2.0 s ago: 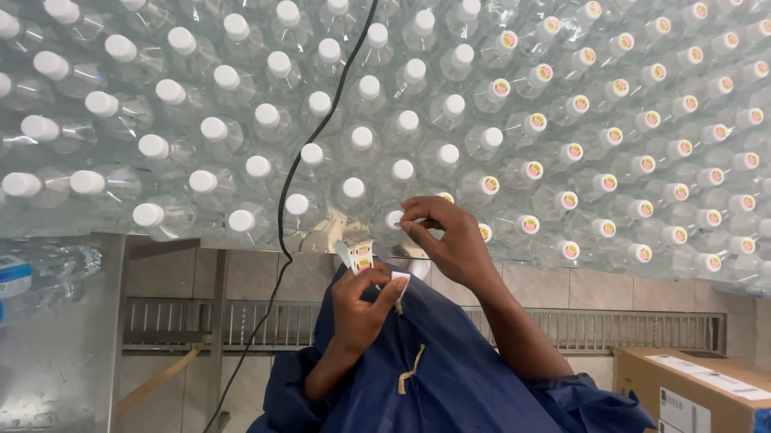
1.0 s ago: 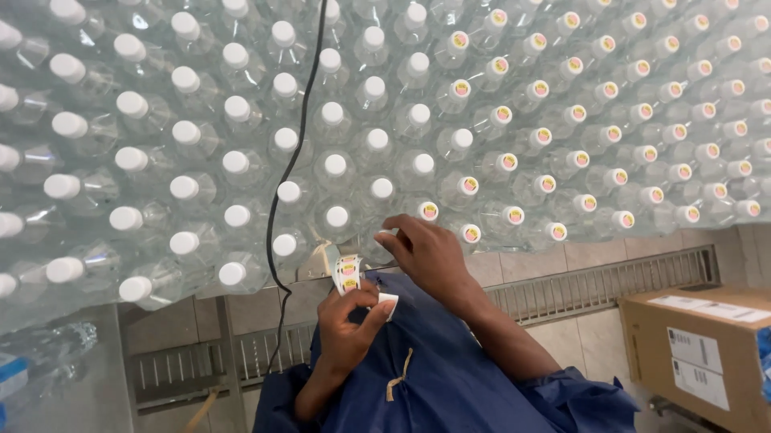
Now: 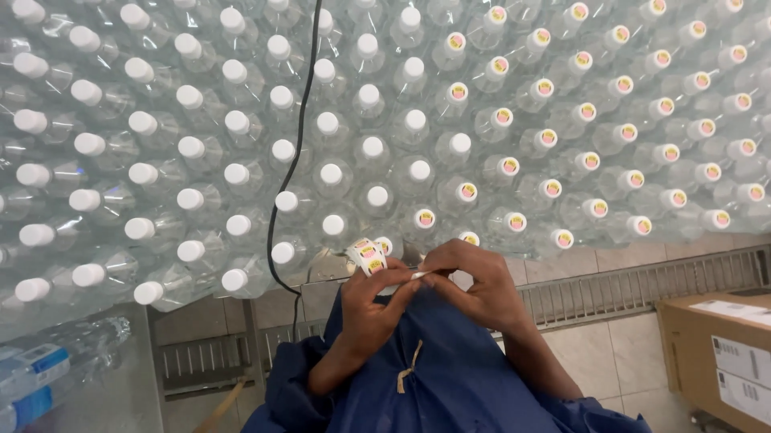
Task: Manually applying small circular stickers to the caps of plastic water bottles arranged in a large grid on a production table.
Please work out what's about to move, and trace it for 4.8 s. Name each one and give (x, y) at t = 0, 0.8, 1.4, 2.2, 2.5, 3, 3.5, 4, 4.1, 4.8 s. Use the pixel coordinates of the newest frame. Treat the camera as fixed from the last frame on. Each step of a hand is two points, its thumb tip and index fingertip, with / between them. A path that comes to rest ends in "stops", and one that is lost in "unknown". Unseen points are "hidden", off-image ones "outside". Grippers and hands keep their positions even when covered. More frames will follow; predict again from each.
strip of round stickers: (367, 256) (359, 274) (338, 266) (356, 239) stops
round pink-yellow sticker: hidden hidden hidden hidden hidden (414, 241) (419, 170) stops
left hand: (420, 280)/(415, 274) (406, 280)/(401, 301) (387, 285)/(375, 301) (413, 268)/(399, 266) (409, 258)/(406, 249) (411, 259)/(401, 263) (401, 266)/(394, 270) (400, 267)/(394, 273) (399, 267)/(394, 271) (403, 264)/(396, 266)
right hand: (424, 276)/(421, 270) (465, 140)/(464, 141) (458, 141)/(461, 117) (419, 260)/(416, 250) (419, 252)/(414, 247) (425, 240)/(423, 239) (426, 168)/(427, 170) (420, 168)/(422, 169) (420, 168)/(421, 168) (422, 144)/(429, 151)

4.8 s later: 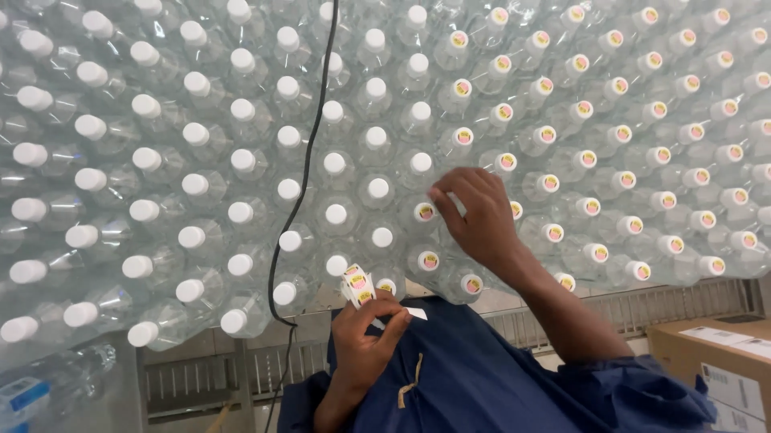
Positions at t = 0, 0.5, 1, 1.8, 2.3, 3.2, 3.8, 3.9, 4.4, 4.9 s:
strip of round stickers: (357, 285) (356, 282) (363, 291) (383, 286) (385, 307) (348, 334) (329, 322) (325, 323) (334, 337) (369, 311)
white backing paper scrap: hidden hidden (483, 268) (460, 290) (457, 276) stops
left hand: (407, 311)/(400, 312) (407, 302)/(402, 298) (408, 324)/(405, 312) (438, 307)/(432, 285) (419, 337)/(441, 325) (348, 377)/(357, 347) (317, 350)/(342, 329) (321, 353)/(339, 334) (377, 359)/(374, 354) (416, 334)/(405, 322)
right hand: (433, 192)/(438, 198) (413, 322)/(411, 298) (561, 220)/(562, 220) (521, 350)/(511, 339) (482, 335)/(466, 328) (366, 387)/(370, 377) (357, 397)/(361, 389) (357, 392)/(363, 380) (376, 376)/(374, 350) (419, 332)/(416, 323)

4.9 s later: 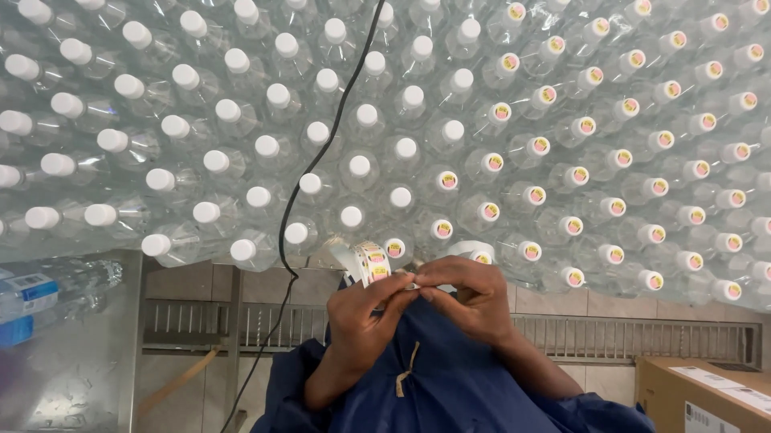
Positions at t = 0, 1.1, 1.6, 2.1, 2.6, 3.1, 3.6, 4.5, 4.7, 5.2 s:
strip of round stickers: (373, 261) (359, 259) (337, 262) (336, 257) (322, 250) (316, 270) (344, 269) (367, 257) (344, 250) (326, 243)
round pink-yellow sticker: hidden (404, 268) (404, 196) stops
left hand: (416, 292)/(408, 277) (395, 285)/(392, 269) (373, 288)/(368, 271) (369, 282)/(366, 266) (354, 279)/(347, 254) (350, 307)/(341, 278) (374, 313)/(366, 298) (400, 286)/(384, 292) (372, 281)/(359, 284) (348, 274)/(335, 282)
right hand: (420, 289)/(418, 279) (412, 258)/(405, 259) (409, 194)/(409, 192) (401, 206)/(401, 200) (433, 231)/(420, 208) (352, 311)/(348, 298) (376, 305)/(371, 296) (415, 150)/(418, 148) (406, 145)/(410, 145) (404, 149)/(411, 148)

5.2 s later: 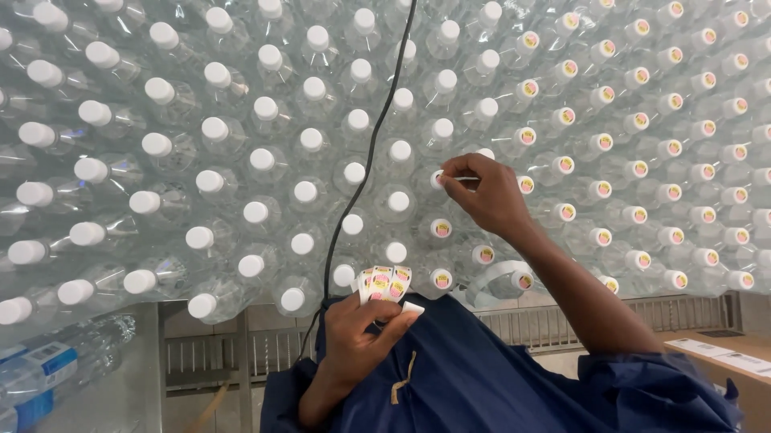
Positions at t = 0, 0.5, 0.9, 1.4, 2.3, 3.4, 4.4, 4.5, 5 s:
strip of round stickers: (384, 284) (392, 275) (392, 257) (390, 258) (404, 275) (404, 273) (412, 274) (413, 273) (402, 278)
left hand: (413, 314)/(398, 321) (421, 302)/(407, 309) (422, 276)/(408, 290) (416, 283)/(417, 274) (441, 308)/(425, 309) (433, 292)/(423, 300) (446, 291)/(441, 284) (449, 294)/(439, 291) (439, 299)/(428, 302)
right hand: (440, 180)/(445, 177) (451, 158)/(452, 179) (430, 291)/(426, 272) (432, 280)/(425, 270) (489, 156)/(486, 162) (497, 168)/(492, 175) (463, 290)/(457, 282) (466, 287)/(462, 284) (494, 104)/(491, 105)

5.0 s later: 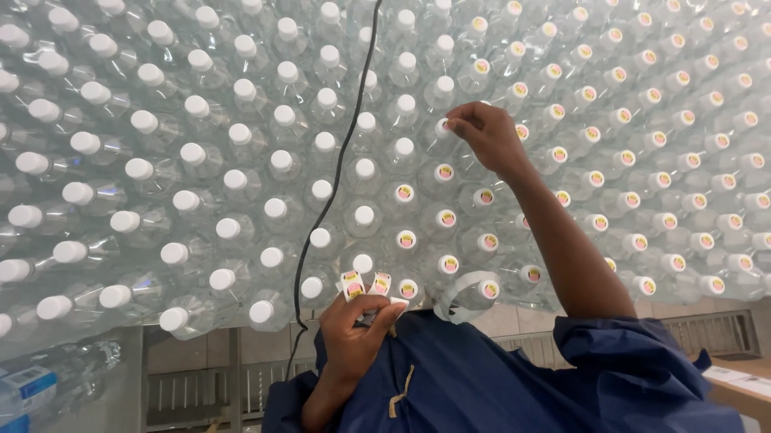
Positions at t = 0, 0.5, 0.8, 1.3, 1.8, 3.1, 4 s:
round pink-yellow sticker: hidden hidden hidden hidden hidden (447, 147) (447, 85)
left hand: (400, 304)/(390, 308) (396, 299)/(386, 305) (397, 299)/(388, 304) (395, 295)/(385, 300) (401, 299)/(389, 286) (401, 297)/(389, 298) (386, 298)/(375, 303)
right hand: (450, 122)/(449, 124) (446, 125)/(449, 126) (444, 125)/(460, 85) (446, 134)/(443, 140) (407, 289)/(403, 280) (450, 153)/(450, 154) (448, 83)/(450, 90)

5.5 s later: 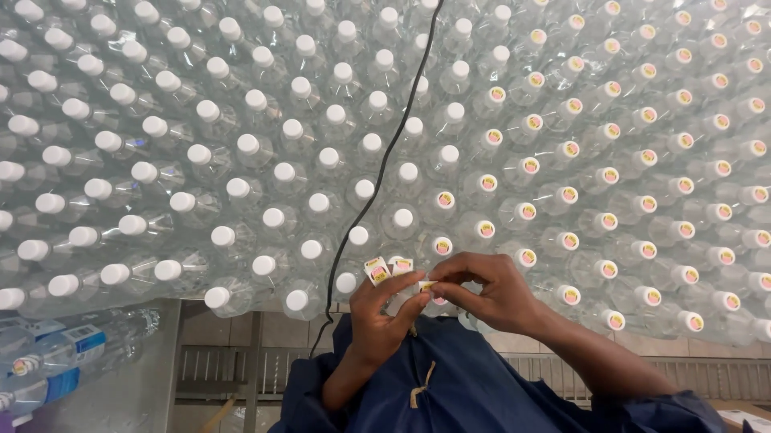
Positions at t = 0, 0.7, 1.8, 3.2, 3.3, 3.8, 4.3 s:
strip of round stickers: (387, 268) (388, 275) (380, 275) stops
round pink-yellow sticker: (428, 285) (454, 201) (456, 110) (450, 113) stops
left hand: (427, 295)/(420, 276) (426, 296)/(414, 297) (414, 297)/(405, 298) (414, 297)/(402, 307) (416, 300)/(404, 307) (418, 303)/(413, 296) (412, 297)/(410, 289)
right hand: (436, 288)/(430, 278) (466, 207)/(459, 206) (456, 110)/(460, 111) (421, 303)/(411, 274) (417, 320)/(410, 297) (426, 300)/(420, 293) (420, 297)/(415, 289)

